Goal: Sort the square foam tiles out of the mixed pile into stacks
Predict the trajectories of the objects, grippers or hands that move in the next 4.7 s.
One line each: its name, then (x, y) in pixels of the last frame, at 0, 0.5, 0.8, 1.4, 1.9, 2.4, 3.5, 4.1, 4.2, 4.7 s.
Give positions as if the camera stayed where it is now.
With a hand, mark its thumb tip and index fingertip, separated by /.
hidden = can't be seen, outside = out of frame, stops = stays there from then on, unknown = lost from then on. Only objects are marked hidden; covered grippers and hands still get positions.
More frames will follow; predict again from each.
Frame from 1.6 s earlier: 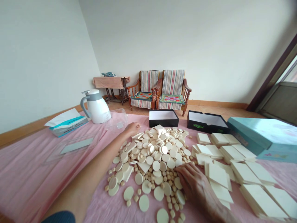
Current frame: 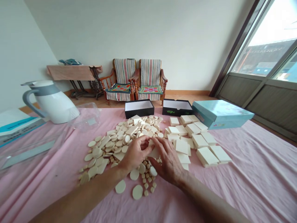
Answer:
cream square foam tile: (155, 151) (182, 136) (181, 135) (197, 130) (186, 135) (184, 137) stops
cream square foam tile: hidden (133, 129) (131, 130) (157, 137) (160, 146) hidden hidden hidden hidden hidden
small cream round disc: hidden hidden hidden hidden hidden hidden (97, 136) (86, 139) (84, 139) (75, 141)
left hand: (156, 147)/(156, 141) (129, 133)/(130, 130) (131, 135)/(131, 129) (156, 133)/(156, 133) (164, 146)/(167, 147) (114, 144)/(118, 143) (96, 138)/(97, 136) (90, 149)/(97, 143) (90, 150)/(96, 144) (92, 143)/(101, 137)
right hand: (151, 157)/(152, 138) (177, 135)/(185, 131) (176, 135)/(180, 129) (194, 126)/(193, 123) (183, 132)/(180, 131) (162, 147)/(161, 147) (160, 151)/(159, 149) stops

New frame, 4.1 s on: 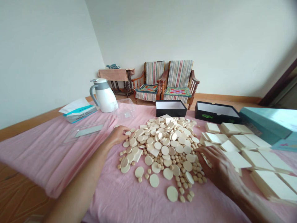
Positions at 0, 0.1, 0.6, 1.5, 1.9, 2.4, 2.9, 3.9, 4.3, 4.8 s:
small cream round disc: (125, 126) (123, 126) (117, 127) stops
small cream round disc: (128, 133) (128, 133) hidden hidden (114, 131) stops
small cream round disc: hidden hidden hidden hidden (130, 133) (122, 130) stops
left hand: (127, 136)/(131, 132) (127, 137)/(131, 133) (128, 131)/(135, 128) (129, 133)/(132, 130) (136, 137)/(137, 134) (121, 129)/(125, 124) (131, 128)/(134, 126) (147, 140)/(151, 139) (150, 153)/(155, 153) (125, 145)/(131, 141)
right hand: (198, 155)/(195, 152) (198, 156)/(195, 153) (198, 156)/(195, 153) (198, 156)/(195, 152) (198, 156)/(195, 152) (198, 157)/(194, 153) (197, 157)/(194, 153) (193, 156)/(190, 155) (198, 153)/(194, 151) (186, 153)/(184, 149)

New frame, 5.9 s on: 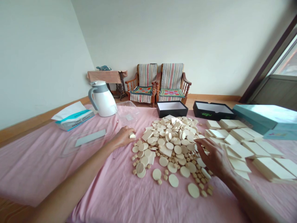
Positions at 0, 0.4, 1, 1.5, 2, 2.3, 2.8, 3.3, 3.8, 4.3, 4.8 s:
pile of cream discs and beads: (169, 146) (169, 146) (169, 146) (169, 146) (169, 146) (169, 146) (167, 146) (165, 145) (165, 146) (164, 149) (164, 151)
left hand: (136, 139)/(136, 134) (136, 137)/(136, 134) (136, 137)/(134, 139) (137, 136)/(136, 138) (179, 125)/(178, 127) (192, 133)/(187, 127) (145, 139)/(146, 132) (144, 137)/(143, 129) (136, 131)/(135, 128) stops
right hand: (198, 144)/(194, 142) (198, 144)/(194, 143) (197, 145)/(192, 144) (198, 145)/(193, 144) (200, 145)/(195, 144) (194, 147)/(192, 140) (177, 151)/(180, 133) (161, 146)/(163, 128) (143, 150)/(142, 131) (177, 115)/(180, 114) (179, 116)/(184, 118)

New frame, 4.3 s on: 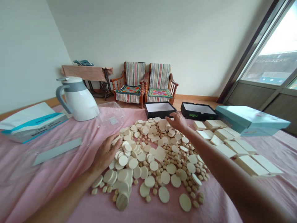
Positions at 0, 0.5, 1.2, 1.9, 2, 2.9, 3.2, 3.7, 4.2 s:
pile of cream discs and beads: (153, 155) (153, 156) (152, 154) (144, 158) (145, 159) (146, 158) (145, 158) (149, 156) (148, 156)
right hand: (166, 118)/(169, 116) (168, 118)/(173, 119) (162, 126)/(165, 128) (134, 133)/(131, 129) (143, 120)/(144, 119) (152, 123)/(153, 123) (141, 130)/(142, 127) (177, 125)/(175, 123) (174, 126)/(173, 124)

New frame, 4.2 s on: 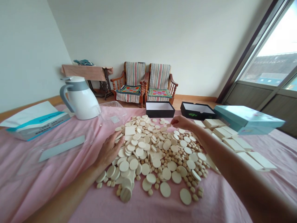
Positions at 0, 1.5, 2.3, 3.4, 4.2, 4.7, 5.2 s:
pile of cream discs and beads: (148, 154) (149, 151) (150, 153) (148, 152) (153, 153) (149, 145) (147, 143)
left hand: (124, 137)/(122, 132) (125, 137)/(123, 131) (123, 137)/(122, 132) (123, 136)/(121, 131) (137, 141)/(139, 132) (195, 150)/(198, 148) (203, 150)/(202, 147)
right hand: (174, 125)/(173, 123) (177, 140)/(170, 130) (173, 131)/(165, 126) (179, 140)/(173, 136) (201, 144)/(196, 141) (207, 140)/(198, 134) (223, 131)/(217, 129)

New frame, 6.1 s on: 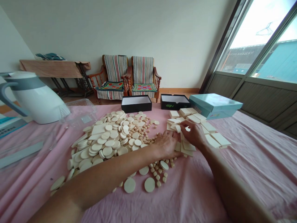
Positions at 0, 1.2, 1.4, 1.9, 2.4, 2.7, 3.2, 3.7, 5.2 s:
pile of cream discs and beads: (116, 141) (116, 149) (110, 149) (108, 148) stops
large cream round disc: (164, 165) (164, 165) (164, 168) (164, 176) stops
cream round disc: hidden hidden hidden hidden hidden hidden (179, 115) (173, 118) (180, 114)
left hand: (185, 157)/(178, 141) (140, 148)/(142, 142) (146, 185)/(149, 158) (141, 178)/(145, 162) (133, 164)/(138, 157) (135, 163)/(136, 152) (135, 161)/(135, 150) stops
right hand: (182, 126)/(180, 126) (174, 189)/(170, 157) (163, 173)/(157, 155) (143, 150)/(137, 147) (183, 131)/(186, 126) (187, 136)/(193, 133) (180, 120)/(172, 112) (178, 124)/(167, 120) (180, 117)/(180, 112)

